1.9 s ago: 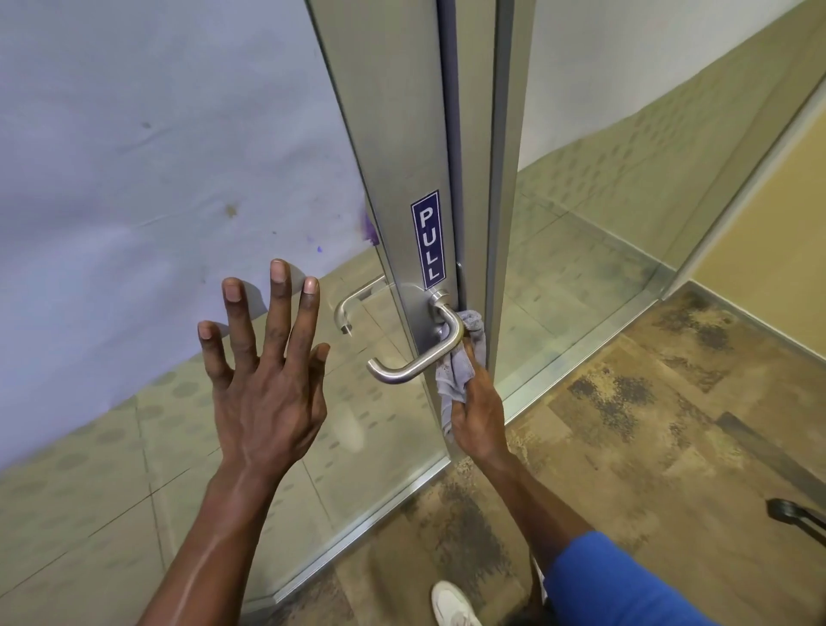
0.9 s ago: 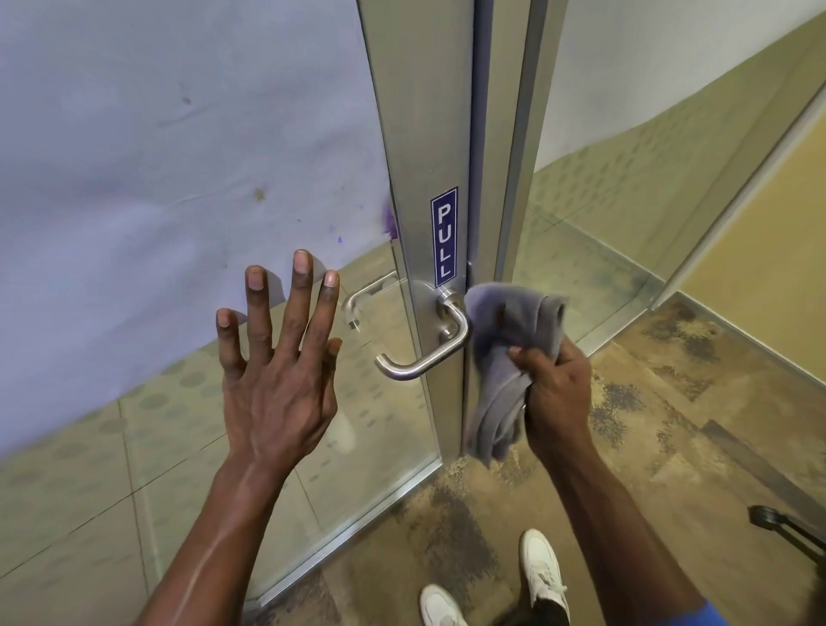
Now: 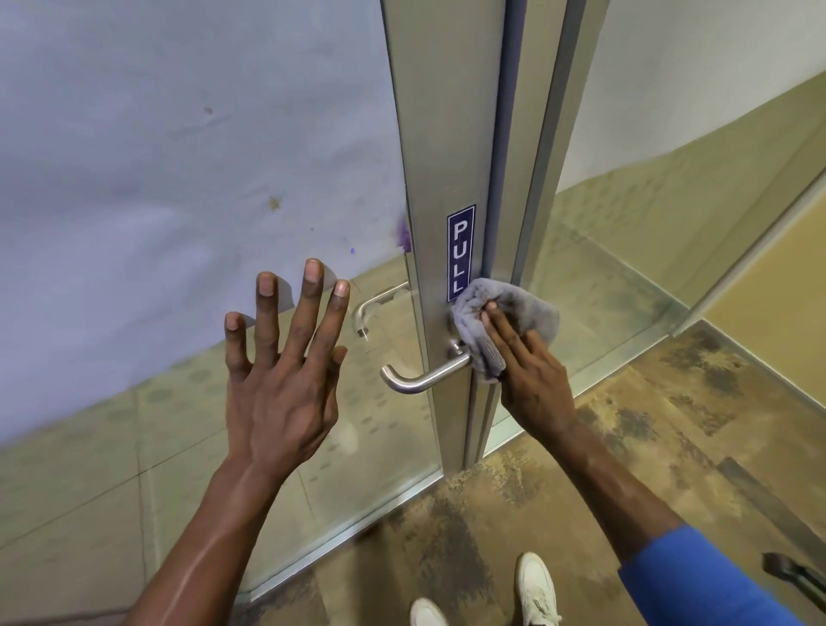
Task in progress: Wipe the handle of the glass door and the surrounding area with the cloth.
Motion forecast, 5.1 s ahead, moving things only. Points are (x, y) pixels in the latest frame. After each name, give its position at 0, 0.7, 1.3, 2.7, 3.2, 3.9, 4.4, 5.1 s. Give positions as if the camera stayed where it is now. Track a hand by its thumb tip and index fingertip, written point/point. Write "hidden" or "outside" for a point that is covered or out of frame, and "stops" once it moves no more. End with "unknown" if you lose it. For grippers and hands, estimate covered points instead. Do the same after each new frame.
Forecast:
grey-purple cleaning cloth: (501, 320) (553, 307) (482, 371) (462, 369) (460, 402) (458, 317) (529, 416) (416, 369)
left hand: (331, 341)/(328, 282) (331, 340)/(328, 279) (331, 341)/(331, 281) (328, 341)/(332, 280) (282, 377)/(332, 284) (282, 378)/(332, 284) (282, 376)/(333, 283) (288, 357)/(331, 283)
right hand: (501, 360)/(490, 312) (574, 327)/(567, 301) (474, 380)/(487, 354) (449, 408)/(461, 350) (477, 411)/(464, 413) (471, 360)/(430, 314) (538, 420)/(528, 403) (408, 411)/(401, 386)

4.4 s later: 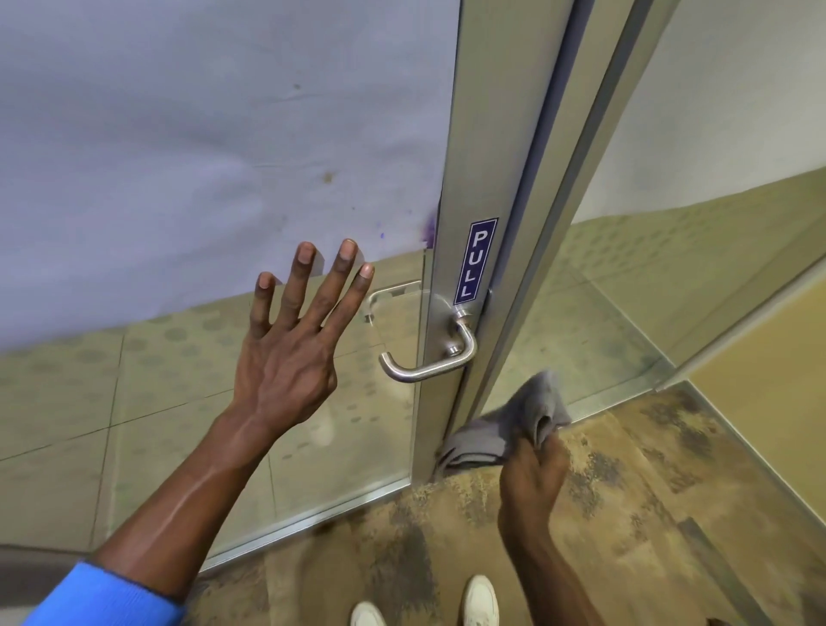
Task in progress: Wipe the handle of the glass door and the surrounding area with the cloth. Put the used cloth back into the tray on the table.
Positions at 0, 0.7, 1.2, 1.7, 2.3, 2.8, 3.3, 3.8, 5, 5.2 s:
grey-purple cleaning cloth: (510, 426) (412, 363) (422, 382) (414, 481) (464, 531) (516, 587) outside outside outside outside
left hand: (291, 341)/(356, 263) (297, 326)/(355, 263) (296, 327)/(348, 261) (349, 352)/(359, 281) (448, 501)/(449, 519) (503, 594)/(460, 486) outside outside outside outside
right hand: (518, 431)/(511, 413) (398, 401)/(395, 376) (419, 429)/(412, 379) (438, 472)/(413, 456) (476, 506)/(471, 472) (533, 622)/(569, 520) outside outside outside outside

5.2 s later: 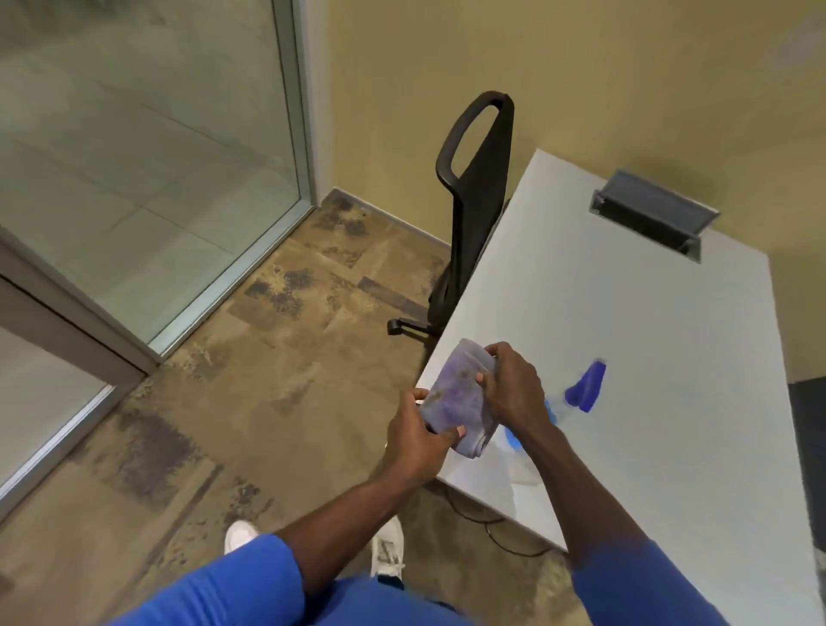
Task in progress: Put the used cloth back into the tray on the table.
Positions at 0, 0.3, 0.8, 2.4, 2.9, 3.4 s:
grey-purple cleaning cloth: (461, 396) (482, 401) (475, 403) (466, 405) stops
left hand: (463, 426)/(429, 396) (489, 419)/(455, 401) (484, 419)/(453, 417) unknown
right hand: (478, 369)/(490, 360) (496, 391)/(504, 386) (471, 407)/(488, 374) (486, 399)/(471, 383) unknown

